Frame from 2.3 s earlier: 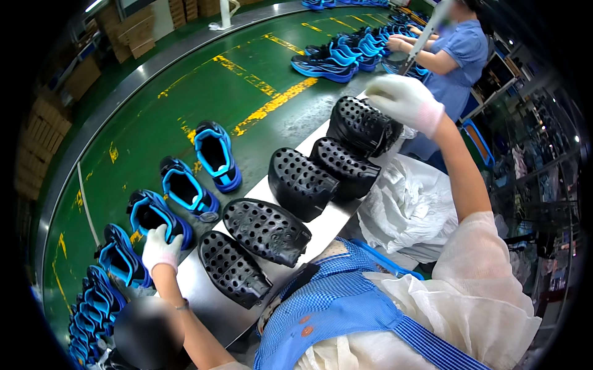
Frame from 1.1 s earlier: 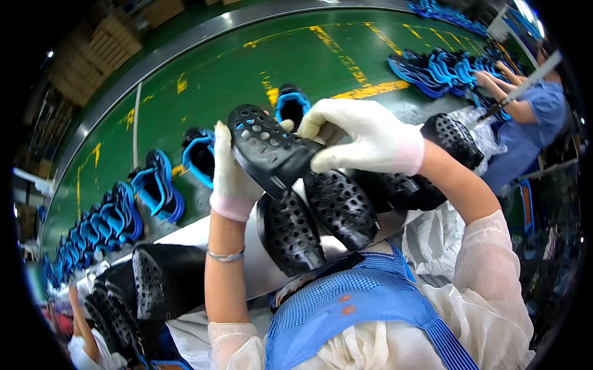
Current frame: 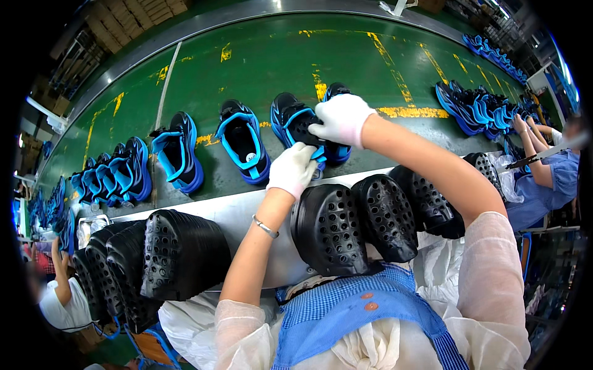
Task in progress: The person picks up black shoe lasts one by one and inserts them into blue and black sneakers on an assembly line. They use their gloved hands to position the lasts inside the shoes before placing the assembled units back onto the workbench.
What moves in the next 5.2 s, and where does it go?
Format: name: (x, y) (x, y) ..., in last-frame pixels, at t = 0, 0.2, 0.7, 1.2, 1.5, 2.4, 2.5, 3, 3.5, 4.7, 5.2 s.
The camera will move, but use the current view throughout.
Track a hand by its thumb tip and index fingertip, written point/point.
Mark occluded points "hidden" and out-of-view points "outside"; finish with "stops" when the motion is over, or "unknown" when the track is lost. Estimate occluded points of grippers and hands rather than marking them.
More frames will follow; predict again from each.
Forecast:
blue and black sneaker: (295, 125) (295, 125) (293, 125) (291, 127) (293, 127) (279, 129) stops
blue and black sneaker: (337, 116) (337, 116) (337, 116) (337, 116) (337, 116) (337, 116) (337, 116) (337, 116) (337, 116) (333, 121) (325, 125)
black perforated shoe last: hidden hidden hidden hidden hidden (498, 181) (501, 183) (438, 129) (336, 118) (341, 121) hidden
left hand: (313, 161)/(315, 150) (318, 164)/(317, 155) (326, 166)/(315, 161) (323, 167)/(313, 164) (318, 165)/(305, 162) (288, 154)/(275, 141) (288, 155)/(277, 138) (365, 149)/(349, 118) (335, 118)/(334, 106) (351, 157)/(343, 149) (351, 158)/(343, 151)
right hand: (312, 130)/(332, 124) (296, 136)/(313, 134) (307, 134)/(305, 131) (313, 136)/(310, 133) (325, 141)/(328, 136) (499, 201)/(505, 190) (500, 202)/(509, 193) (455, 159)/(461, 131) (359, 146)/(360, 126) (352, 126)/(358, 122) (317, 122)/(316, 118)

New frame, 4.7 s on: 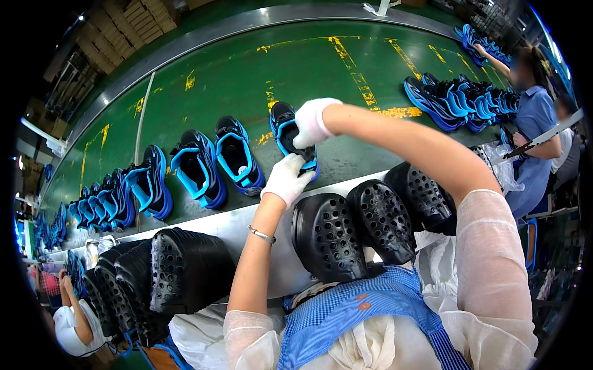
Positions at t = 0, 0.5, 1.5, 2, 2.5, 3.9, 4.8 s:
blue and black sneaker: (292, 139) (288, 142) (288, 143) (287, 145) (286, 146) (270, 145) (270, 145)
blue and black sneaker: (434, 104) (434, 104) (434, 104) (427, 106) (405, 103) (331, 126) (325, 134)
blue and black sneaker: hidden hidden (456, 98) (448, 98) (429, 101) (366, 128) (366, 128)
black perforated shoe last: (482, 172) (482, 172) (482, 172) (482, 172) (482, 172) (482, 172) (502, 168)
left hand: (313, 172)/(306, 164) (315, 173)/(308, 166) (309, 174)/(299, 176) (306, 177)/(294, 179) (307, 175)/(296, 179) (353, 145)/(340, 144) (331, 164)/(326, 148)
right hand: (306, 143)/(316, 137) (282, 140)/(282, 135) (330, 122)/(335, 119) (450, 102)/(453, 101) (421, 103)/(425, 100) (497, 195)/(495, 188) (499, 187)/(503, 172)

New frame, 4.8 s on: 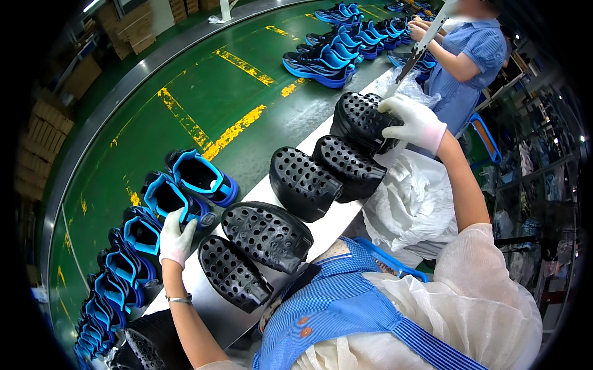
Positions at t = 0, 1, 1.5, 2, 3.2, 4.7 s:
blue and black sneaker: (173, 201) (152, 202) (152, 202) (163, 204) (167, 195) (157, 209)
black perforated shoe last: (368, 116) (231, 159) (165, 220) (186, 197) hidden hidden
left hand: (194, 222)/(185, 209) (158, 191)/(168, 161) (137, 215)/(140, 208) (201, 211)/(190, 204) (207, 211)/(200, 215) (197, 190)/(174, 174)
right hand: (388, 133)/(385, 112) (279, 179)/(269, 142) (182, 238)/(184, 214) (189, 197)/(193, 179) (192, 200)/(198, 188) (384, 85)/(381, 58)

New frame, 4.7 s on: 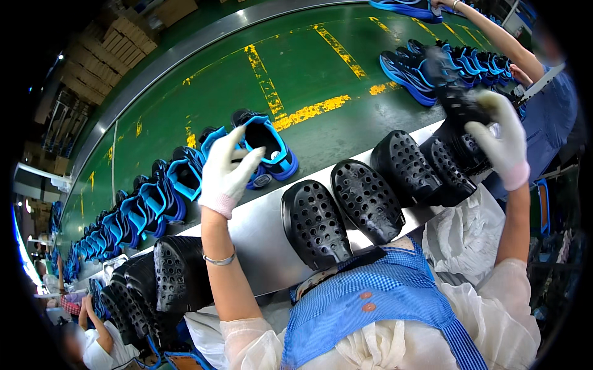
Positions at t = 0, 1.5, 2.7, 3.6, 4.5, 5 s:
blue and black sneaker: (266, 146) (266, 146) (246, 146) (251, 145) (242, 146) (242, 146)
blue and black sneaker: (408, 78) (408, 78) (408, 78) (408, 78) (324, 118) (295, 102)
black perforated shoe last: (454, 92) (274, 162) hidden hidden hidden hidden
black perforated shoe last: hidden (480, 132) (480, 132) (480, 132) (492, 123) (342, 121)
left hand: (261, 154)/(243, 130) (251, 140)/(279, 142) (288, 168)/(272, 169) (270, 161)/(255, 153) (330, 143)/(320, 138) (314, 82)/(337, 79)
right hand: (473, 125)/(478, 97) (276, 157)/(300, 146) (248, 153)/(243, 149) (474, 101)/(474, 97) (505, 152)/(510, 136) (405, 146)/(401, 113)

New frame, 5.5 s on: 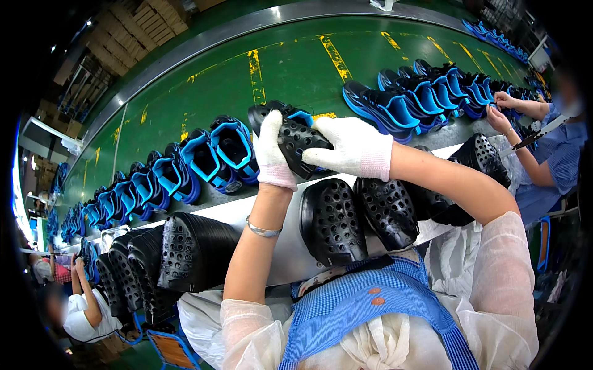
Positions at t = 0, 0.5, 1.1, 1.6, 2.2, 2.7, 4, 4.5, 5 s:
blue and black sneaker: (296, 120) (290, 131) (285, 129) (284, 130) (281, 131) (227, 150) stops
blue and black sneaker: (380, 112) (380, 112) (380, 112) (380, 112) (380, 112) (381, 113) (268, 132) stops
blue and black sneaker: (410, 100) (410, 100) (410, 100) (410, 100) (410, 100) (410, 100) (350, 126) stops
black perforated shoe last: (292, 141) (316, 137) hidden hidden hidden hidden hidden hidden hidden
black perforated shoe last: hidden hidden hidden hidden (513, 157) (502, 163) (517, 162) (489, 115) (338, 126)
left hand: (276, 112)/(283, 110) (320, 160)/(315, 152) (329, 160)/(318, 158) (328, 163)/(316, 156) (292, 155)/(283, 129) (389, 144)/(394, 123) (346, 155)/(349, 140) (366, 128)/(358, 105) (334, 121)/(347, 115)
right hand: (307, 155)/(323, 142) (325, 138)/(338, 130) (298, 133)/(295, 130) (297, 134)/(297, 133) (521, 143)/(519, 140) (505, 185)/(511, 174) (519, 181)/(525, 172) (501, 144)/(509, 123) (373, 139)/(379, 124)

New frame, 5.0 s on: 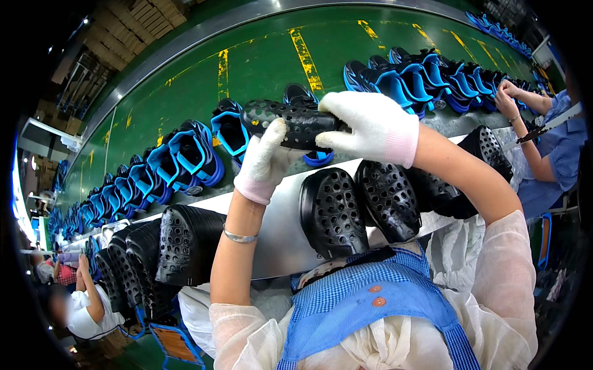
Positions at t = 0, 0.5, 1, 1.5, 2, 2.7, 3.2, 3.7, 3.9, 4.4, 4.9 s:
blue and black sneaker: (305, 116) (303, 120) (301, 113) (297, 115) (298, 114) (270, 117) stops
blue and black sneaker: (372, 87) (372, 87) (372, 87) (372, 87) (372, 87) (372, 87) (372, 99) (363, 105) (377, 82) (377, 82) (337, 107)
black perforated shoe last: (290, 125) (324, 135) (313, 119) hidden hidden hidden hidden hidden hidden hidden hidden
black perforated shoe last: hidden hidden hidden hidden hidden (512, 151) (509, 151) (465, 108) (373, 113) (328, 110) (354, 122)
left hand: (280, 122)/(302, 113) (318, 158)/(315, 143) (334, 145)/(325, 139) (335, 149)/(326, 146) (334, 149)/(321, 144) (361, 130)/(361, 104) (366, 126)/(362, 119) (341, 133)/(339, 113) (345, 90)/(360, 95) (311, 80)/(319, 82) (342, 145)/(334, 135)
right hand: (323, 138)/(335, 120) (342, 133)/(359, 123) (317, 121)/(325, 119) (301, 115)/(305, 114) (301, 122)/(305, 119) (514, 170)/(517, 156) (512, 176)/(517, 159) (482, 140)/(487, 112) (416, 140)/(415, 108) (349, 125)/(357, 108) (363, 123)/(372, 113)

